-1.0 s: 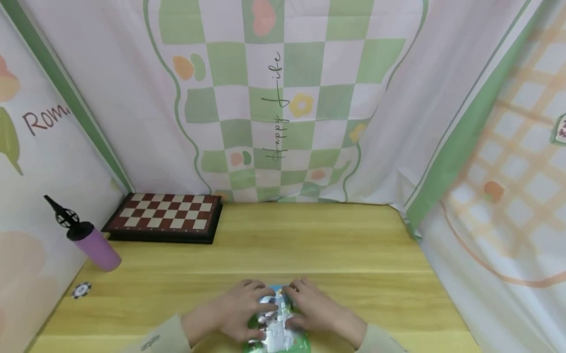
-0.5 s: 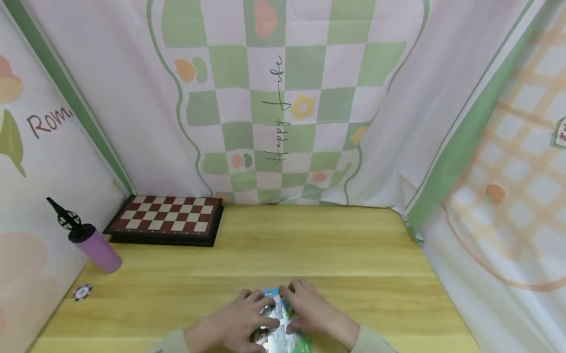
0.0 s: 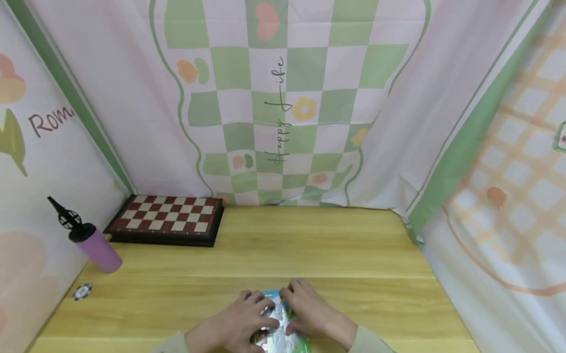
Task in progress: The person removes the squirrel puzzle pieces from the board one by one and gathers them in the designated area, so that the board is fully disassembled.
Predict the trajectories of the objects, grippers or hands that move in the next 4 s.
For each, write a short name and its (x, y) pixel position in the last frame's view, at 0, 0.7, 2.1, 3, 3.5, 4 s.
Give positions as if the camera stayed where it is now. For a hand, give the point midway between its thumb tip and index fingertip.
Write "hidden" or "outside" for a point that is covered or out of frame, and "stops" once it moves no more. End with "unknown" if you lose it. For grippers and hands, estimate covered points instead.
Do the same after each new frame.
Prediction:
right hand: (294, 315) (294, 313) (294, 311) (323, 270) (321, 262) (296, 291)

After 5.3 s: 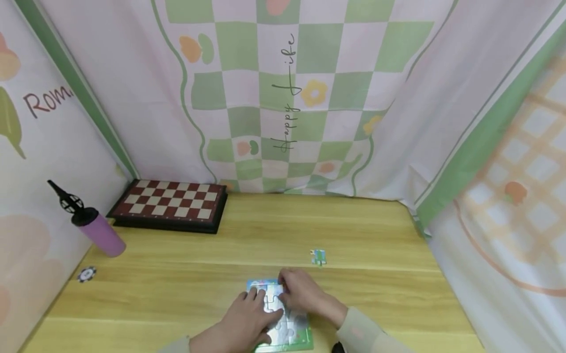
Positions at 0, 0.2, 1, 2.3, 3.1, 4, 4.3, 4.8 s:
blue and white edge puzzle piece: (275, 291) (275, 291) (278, 289) (337, 254) (341, 258) stops
left hand: (289, 329) (291, 328) (291, 329) (291, 331) (291, 331) (285, 328) (282, 320) (269, 297)
right hand: (291, 292) (289, 293) (289, 290) (347, 252) (320, 255) (273, 295) stops

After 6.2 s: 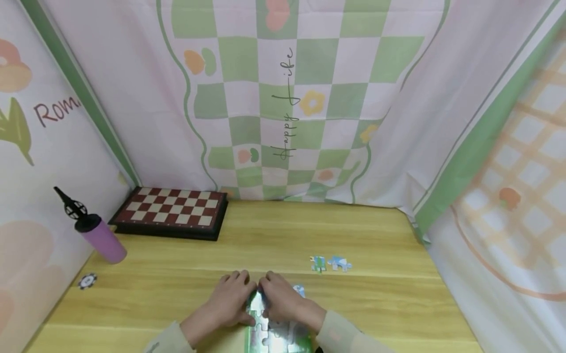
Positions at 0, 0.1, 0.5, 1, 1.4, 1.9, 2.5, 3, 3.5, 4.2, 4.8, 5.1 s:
green, blue and white corner puzzle piece: (257, 302) (257, 301) (257, 300) (258, 301) (296, 265) (356, 255) (362, 263) stops
left hand: (268, 307) (268, 307) (269, 305) (268, 307) (269, 308) (269, 309) (269, 308) (269, 307) (271, 306) (278, 322) stops
right hand: (273, 304) (273, 303) (272, 303) (271, 301) (306, 265) (366, 251) (372, 260) (373, 261) (374, 261) (326, 279) (299, 327) (300, 327)

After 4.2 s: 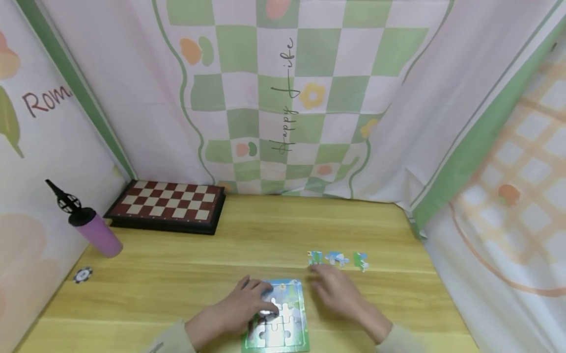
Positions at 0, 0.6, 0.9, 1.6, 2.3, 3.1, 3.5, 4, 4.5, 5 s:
white puzzle piece with light green patch: (292, 313) hidden hidden (286, 310) (286, 311) (286, 313) (299, 297) (313, 278) (312, 281) (311, 283)
left hand: (276, 317) (274, 318) (274, 320) (276, 321) (274, 322) (275, 322) (273, 322) (274, 322) (276, 322) (281, 330)
right hand: (323, 274) (297, 322) (297, 322) (295, 317) (298, 320) (295, 318) (295, 311) (323, 272) (322, 282) (321, 281)

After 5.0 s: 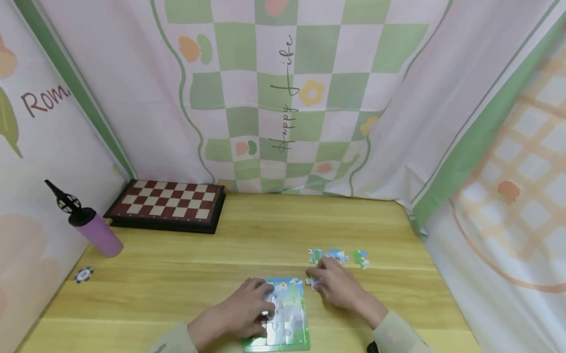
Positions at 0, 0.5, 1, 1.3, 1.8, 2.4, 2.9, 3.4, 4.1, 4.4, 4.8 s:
gray and white center puzzle piece: (278, 310) (278, 310) (278, 310) (278, 310) (273, 311) (272, 307) (273, 306) (279, 307) (296, 299) (286, 302) (287, 300)
green and gray edge puzzle piece: hidden hidden hidden hidden hidden hidden hidden (266, 312) (280, 301) (271, 307) (271, 308)
left hand: (282, 328) (282, 329) (283, 313) (281, 312) (284, 316) (282, 309) (282, 311) (280, 316) (281, 313) (285, 316) (285, 321)
right hand: (322, 279) (322, 280) (298, 298) (282, 313) (282, 315) (282, 303) (281, 304) (288, 303) (308, 291) (298, 296) (296, 295)

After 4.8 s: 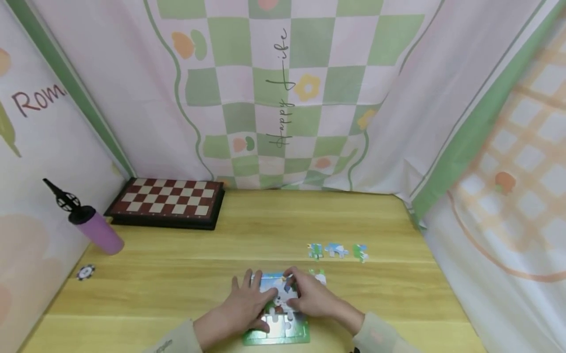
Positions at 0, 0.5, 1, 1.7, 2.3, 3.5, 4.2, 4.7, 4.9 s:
gray and white center puzzle piece: (286, 294) (285, 296) (285, 296) (283, 296) (284, 299) (339, 275) stops
right hand: (295, 289) (295, 290) (294, 291) (292, 294) (295, 294) (348, 269) (288, 291) (283, 296) (282, 296)

